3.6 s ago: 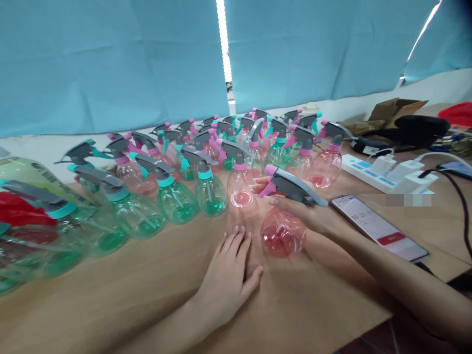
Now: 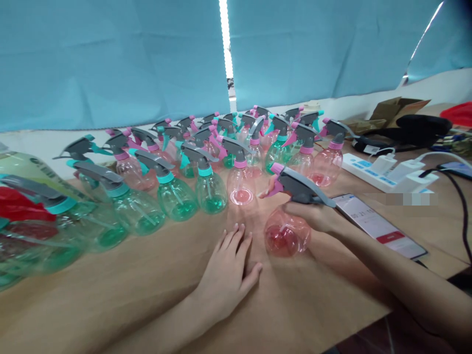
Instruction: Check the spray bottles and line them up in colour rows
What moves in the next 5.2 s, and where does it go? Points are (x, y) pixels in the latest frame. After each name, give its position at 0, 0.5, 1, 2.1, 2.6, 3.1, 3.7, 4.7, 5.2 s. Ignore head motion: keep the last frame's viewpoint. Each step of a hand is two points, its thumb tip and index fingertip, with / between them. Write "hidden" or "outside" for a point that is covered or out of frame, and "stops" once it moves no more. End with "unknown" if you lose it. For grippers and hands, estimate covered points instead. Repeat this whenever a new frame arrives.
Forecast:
right hand: (283, 207)/(281, 202) (284, 207)/(281, 201) (279, 203)/(274, 194) (277, 203)/(267, 183) (282, 203)/(283, 200) (282, 203)/(281, 202) (278, 200)/(267, 178) (278, 201)/(263, 177) (281, 201)/(281, 200)

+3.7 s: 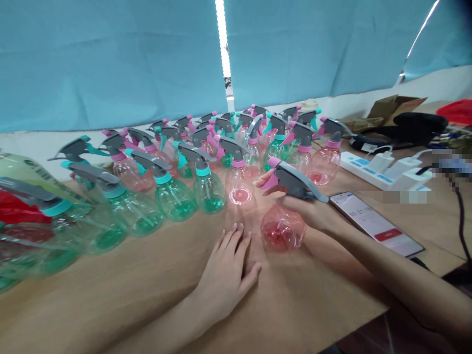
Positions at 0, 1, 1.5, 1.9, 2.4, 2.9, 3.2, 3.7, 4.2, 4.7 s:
pink spray bottle with grey head: (285, 211) (285, 211) (286, 212) (287, 213) (284, 212) (284, 212) (284, 212) (285, 211) (273, 179) (267, 171)
right hand: (276, 199)/(265, 178) (276, 200)/(261, 176) (279, 200)/(280, 199) (279, 200)/(285, 200) (278, 200)/(272, 195) (272, 199)/(270, 174) (266, 201)/(272, 179) (282, 217)/(286, 196) (265, 177)/(275, 166) (261, 166)/(272, 154)

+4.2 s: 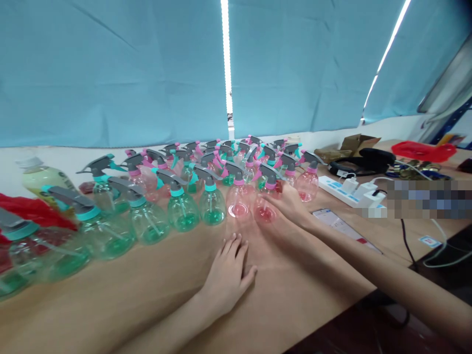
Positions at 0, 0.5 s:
right hand: (262, 193)/(269, 185) (258, 185)/(266, 175)

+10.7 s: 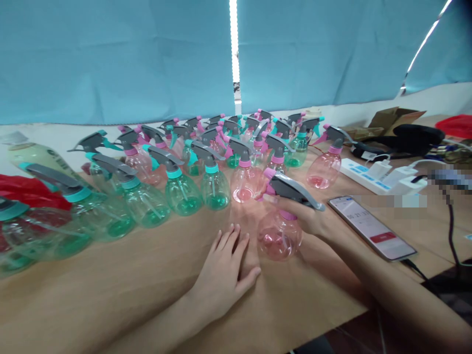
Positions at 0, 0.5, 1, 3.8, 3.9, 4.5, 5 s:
pink spray bottle with grey head: (282, 220) (283, 221) (281, 220) (278, 221) (278, 223) (312, 228) (320, 181)
left hand: (257, 270)/(249, 238) (258, 269)/(250, 237) (258, 269)/(250, 238) (257, 267)/(248, 236) (257, 267)/(248, 236) (258, 262)/(251, 237) (304, 246)/(297, 223)
right hand: (266, 201)/(268, 202) (272, 199)/(265, 198) (271, 199)/(261, 197) (270, 211)/(267, 190) (272, 217)/(270, 196) (303, 242)/(308, 219) (314, 184)/(320, 173)

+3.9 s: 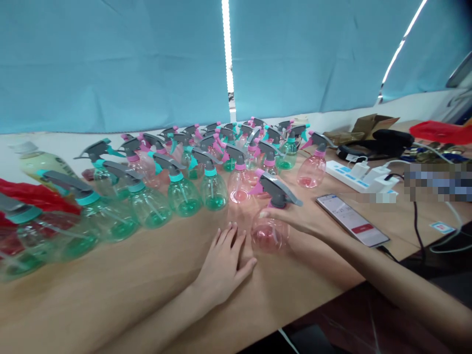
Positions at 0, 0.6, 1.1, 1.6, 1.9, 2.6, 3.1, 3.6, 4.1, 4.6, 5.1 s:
pink spray bottle with grey head: (271, 218) (299, 221) (307, 181) (291, 168) stops
pink spray bottle with grey head: (313, 164) (313, 164) (313, 164) (313, 164) (313, 164) (313, 164) (313, 161) (323, 192) (274, 229) (242, 237) (247, 227)
left hand: (254, 260)/(245, 233) (254, 255)/(248, 234) (296, 240)/(289, 220) (303, 228)/(296, 211) (302, 226)/(296, 210) (301, 226)/(295, 210) (301, 226)/(296, 211) (305, 222)/(288, 195) (283, 258)/(268, 212) (250, 268)/(250, 227) (238, 267)/(231, 230)
right hand: (265, 213)/(263, 195) (292, 233)/(296, 213) (302, 184)/(307, 174) (286, 169)/(292, 160) (284, 167)/(292, 155) (305, 161)/(309, 153) (304, 163)/(309, 153) (317, 203)/(321, 188) (271, 244)/(267, 219) (222, 237)/(221, 210) (232, 211)/(234, 213)

